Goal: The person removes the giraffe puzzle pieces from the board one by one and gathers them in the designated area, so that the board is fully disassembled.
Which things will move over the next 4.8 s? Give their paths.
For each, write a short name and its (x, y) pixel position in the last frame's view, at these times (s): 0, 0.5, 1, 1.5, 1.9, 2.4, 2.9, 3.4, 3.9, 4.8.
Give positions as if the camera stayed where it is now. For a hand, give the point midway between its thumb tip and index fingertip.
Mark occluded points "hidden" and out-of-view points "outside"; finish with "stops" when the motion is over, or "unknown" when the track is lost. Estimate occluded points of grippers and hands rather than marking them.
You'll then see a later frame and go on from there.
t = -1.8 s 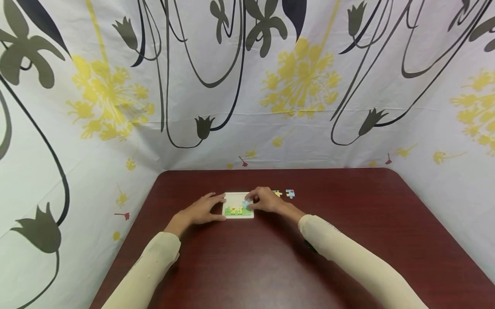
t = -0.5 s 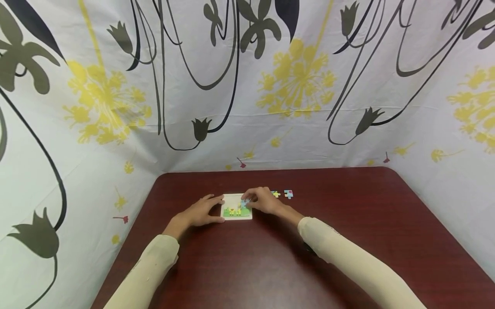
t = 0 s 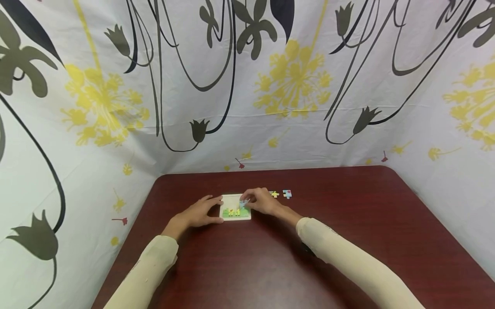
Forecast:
light blue puzzle piece: (243, 203) (242, 205) (249, 200) (268, 196) (279, 198) (286, 202) (286, 204) hidden hidden (287, 204)
right hand: (247, 203) (245, 205) (253, 201) (273, 197) (283, 199) (290, 203) (291, 202) (271, 202) (251, 206) (233, 211)

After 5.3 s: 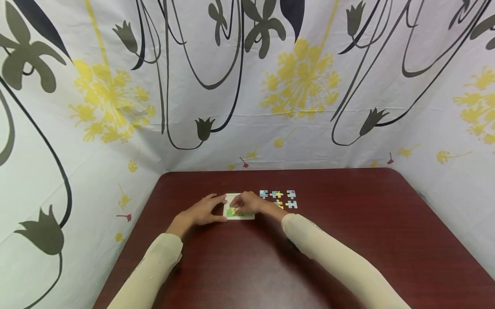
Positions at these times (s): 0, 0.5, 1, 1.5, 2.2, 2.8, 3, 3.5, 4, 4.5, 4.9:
green and yellow corner puzzle piece: (230, 212) (230, 212) (231, 211) (231, 210) (232, 209) (232, 208) (232, 207) (245, 204) (259, 205) (264, 213) (267, 220)
right hand: (238, 211) (238, 211) (237, 210) (237, 210) (236, 207) (236, 203) (238, 201) (251, 197) (264, 200) (270, 209) (271, 213)

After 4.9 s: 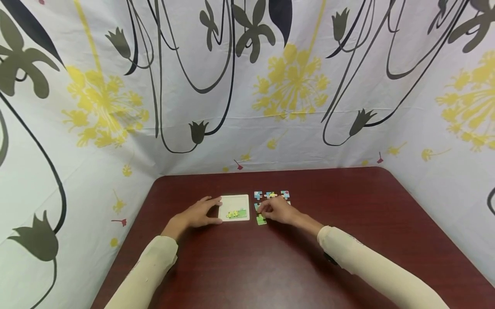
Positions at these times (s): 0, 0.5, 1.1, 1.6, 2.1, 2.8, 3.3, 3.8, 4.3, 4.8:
yellow giraffe body puzzle piece: (233, 215) (233, 215) (233, 215) (233, 215) (233, 214) (233, 214) (235, 214) (249, 212) (263, 211) (272, 211)
right hand: (265, 214) (259, 212) (243, 211) (238, 215) (239, 215) (240, 214) (243, 213) (258, 210) (272, 209) (280, 210)

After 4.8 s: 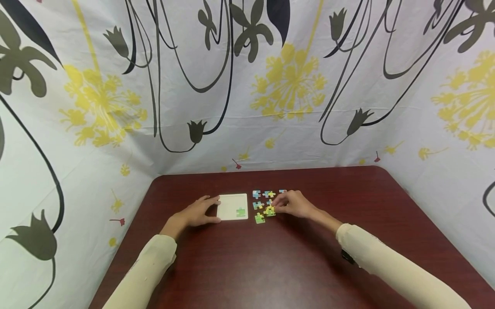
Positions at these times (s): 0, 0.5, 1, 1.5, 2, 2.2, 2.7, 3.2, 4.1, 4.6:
green corner puzzle piece: (241, 212) (241, 212) (241, 212) (241, 212) (241, 212) (241, 212) (240, 213) (240, 212) (242, 210) (257, 205)
right hand: (278, 209) (280, 213) (280, 214) (275, 210) (251, 208) (246, 210) (243, 213) (243, 213) (245, 207) (260, 203)

